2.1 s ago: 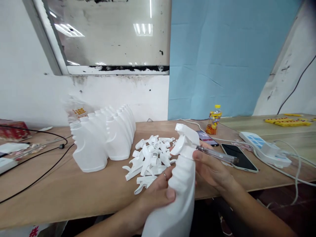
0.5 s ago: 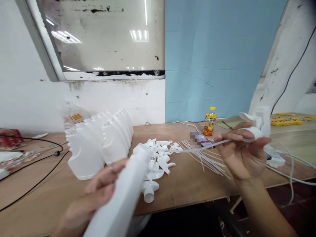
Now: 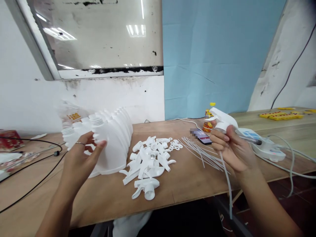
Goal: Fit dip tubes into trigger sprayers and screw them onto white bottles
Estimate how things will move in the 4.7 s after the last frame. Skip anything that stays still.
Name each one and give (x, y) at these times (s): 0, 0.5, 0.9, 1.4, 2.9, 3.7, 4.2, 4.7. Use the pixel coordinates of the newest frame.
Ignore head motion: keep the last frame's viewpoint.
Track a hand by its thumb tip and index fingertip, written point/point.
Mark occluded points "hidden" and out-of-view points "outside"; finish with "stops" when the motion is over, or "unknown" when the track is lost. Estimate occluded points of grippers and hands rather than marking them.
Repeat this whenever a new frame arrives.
white trigger sprayer: (223, 120) (206, 127) (201, 124) (191, 125) (155, 169) (160, 177) (153, 169) (154, 173)
clear-handled screwdriver: (247, 138) (228, 137) (211, 131) (196, 129) (204, 185) (200, 176) (194, 184) (199, 191)
translucent dip tube: (228, 181) (226, 178) (228, 172) hidden hidden hidden hidden hidden
left hand: (106, 140)/(96, 132) (108, 143)/(99, 136) (106, 143)/(98, 137) (112, 154)/(102, 146) (154, 170)/(156, 160) (161, 181)/(163, 168) (153, 170)/(151, 157) (157, 172)/(156, 163)
right hand: (225, 125)/(217, 125) (209, 132)/(205, 135) (200, 126)/(206, 134) (190, 127)/(191, 129) (180, 177)/(175, 172) (179, 184)/(185, 184) (172, 180)/(176, 183) (176, 182)/(172, 175)

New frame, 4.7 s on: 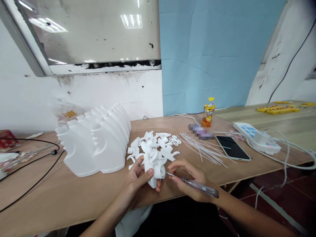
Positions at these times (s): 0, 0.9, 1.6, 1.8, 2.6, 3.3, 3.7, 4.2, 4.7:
white trigger sprayer: (153, 169) (151, 161) (144, 157) (146, 159) (146, 163) (148, 164) (148, 167) (151, 170) (154, 176)
clear-handled screwdriver: (197, 186) (190, 180) (200, 159) (190, 137) (222, 120) hidden hidden hidden hidden
left hand: (155, 168)/(154, 159) (154, 157)/(153, 153) (149, 158)/(142, 147) (149, 160)/(143, 149) (148, 161)/(146, 150) (149, 164)/(150, 155) (152, 168)/(151, 154) (156, 173)/(150, 155) (161, 179)/(162, 164)
right hand: (174, 177)/(170, 171) (173, 172)/(161, 168) (180, 151)/(172, 150) (178, 136)/(176, 140) (218, 124)/(219, 125) (211, 126)/(211, 127) (176, 137)/(169, 136) (177, 140)/(169, 144) (175, 146)/(172, 145)

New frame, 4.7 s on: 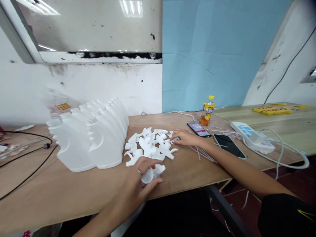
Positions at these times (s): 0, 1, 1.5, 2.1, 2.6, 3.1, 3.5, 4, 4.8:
white trigger sprayer: (153, 173) (170, 168) stops
translucent dip tube: hidden hidden hidden hidden hidden hidden hidden (197, 137) (200, 144)
small white ring gasket: (175, 140) (169, 164) hidden hidden hidden hidden hidden hidden hidden
left hand: (159, 176)/(160, 161) (168, 174)/(167, 159) (167, 173)/(170, 165) (167, 174)/(170, 166) (167, 174)/(171, 166) (168, 175)/(174, 167) (166, 174)/(168, 161) (169, 172)/(169, 162) (170, 173)/(170, 160)
right hand: (173, 143)/(170, 142) (178, 168)/(170, 167) (171, 175)/(168, 164) (172, 175)/(168, 165) (172, 175)/(169, 167) (170, 175)/(162, 163) (185, 146)/(187, 147) (201, 138)/(202, 143) (173, 154)/(170, 156)

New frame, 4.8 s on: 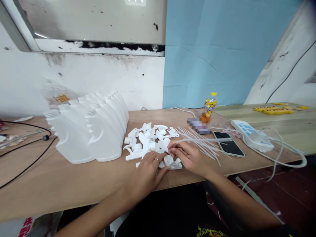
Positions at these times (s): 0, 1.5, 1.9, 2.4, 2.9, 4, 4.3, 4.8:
white plastic bottle: (104, 138) (104, 138) (104, 138) (104, 138) (104, 138) (104, 138) (104, 138) (111, 151)
white trigger sprayer: (171, 163) (168, 164) (172, 162) (172, 162) (172, 162) (190, 151) (194, 153) (235, 139)
translucent dip tube: (200, 140) (185, 129) (187, 130) (184, 132) (184, 132) (160, 125) (157, 111) (190, 143)
left hand: (168, 168)/(169, 155) (167, 167)/(168, 157) (168, 166)/(167, 157) (168, 166)/(168, 156) (168, 167)/(169, 156) (113, 135)/(66, 110) (116, 134)/(85, 112) (129, 149)/(130, 128)
right hand: (172, 149)/(169, 151) (164, 158)/(169, 161) (218, 132)/(213, 132) (236, 141)/(225, 138) (223, 142)/(212, 143) (188, 155)/(192, 151) (195, 157)/(198, 153) (237, 144)/(239, 136)

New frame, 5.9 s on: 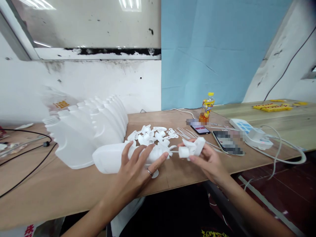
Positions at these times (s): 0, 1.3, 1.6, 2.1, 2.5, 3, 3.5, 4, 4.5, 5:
white plastic bottle: (121, 159) (126, 164) (126, 164) (126, 164) (122, 166) (121, 162) (150, 151) (185, 109) (176, 107) (170, 104)
white trigger sprayer: (193, 149) (178, 155) (179, 156) (178, 158) (175, 160) (178, 160) (209, 127) (227, 89) (179, 88) (173, 86)
white trigger sprayer: (154, 172) (154, 172) (154, 172) (154, 172) (154, 172) (154, 172) (154, 172) (156, 168) (157, 169) (162, 172)
left hand: (150, 163)/(166, 154) (154, 168)/(163, 157) (154, 168)/(162, 157) (153, 168)/(161, 153) (154, 168)/(160, 154) (156, 168)/(162, 159) (135, 163)/(137, 154) (157, 169)/(160, 158) (160, 177)/(161, 169) (164, 186)/(167, 172)
right hand: (190, 154)/(189, 142) (167, 166)/(171, 149) (167, 167)/(168, 151) (165, 169)/(166, 152) (163, 173)/(163, 156) (166, 172)/(165, 158) (198, 138)/(195, 130) (180, 115)/(181, 108) (176, 112)/(181, 105) (170, 109)/(174, 106)

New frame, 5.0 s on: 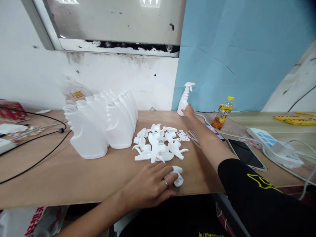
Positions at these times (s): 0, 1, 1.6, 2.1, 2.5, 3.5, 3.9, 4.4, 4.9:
translucent dip tube: hidden hidden hidden hidden hidden (226, 117) (218, 159) (218, 134) (220, 137)
small white ring gasket: hidden (183, 137) (184, 153) (177, 165) hidden hidden hidden hidden hidden
left hand: (176, 191)/(180, 176) (170, 177)/(176, 165) (170, 179)/(176, 161) (170, 180)/(182, 167) (168, 180)/(177, 170) (169, 179)/(175, 163) (169, 180)/(177, 163) stops
right hand: (182, 110)/(187, 107) (185, 138)/(184, 138) (190, 160)/(185, 159) (180, 181)/(177, 171) (187, 169)/(182, 156) (219, 136)/(218, 132) (185, 159)/(184, 157) (177, 161)/(179, 161) (178, 161)/(178, 162)

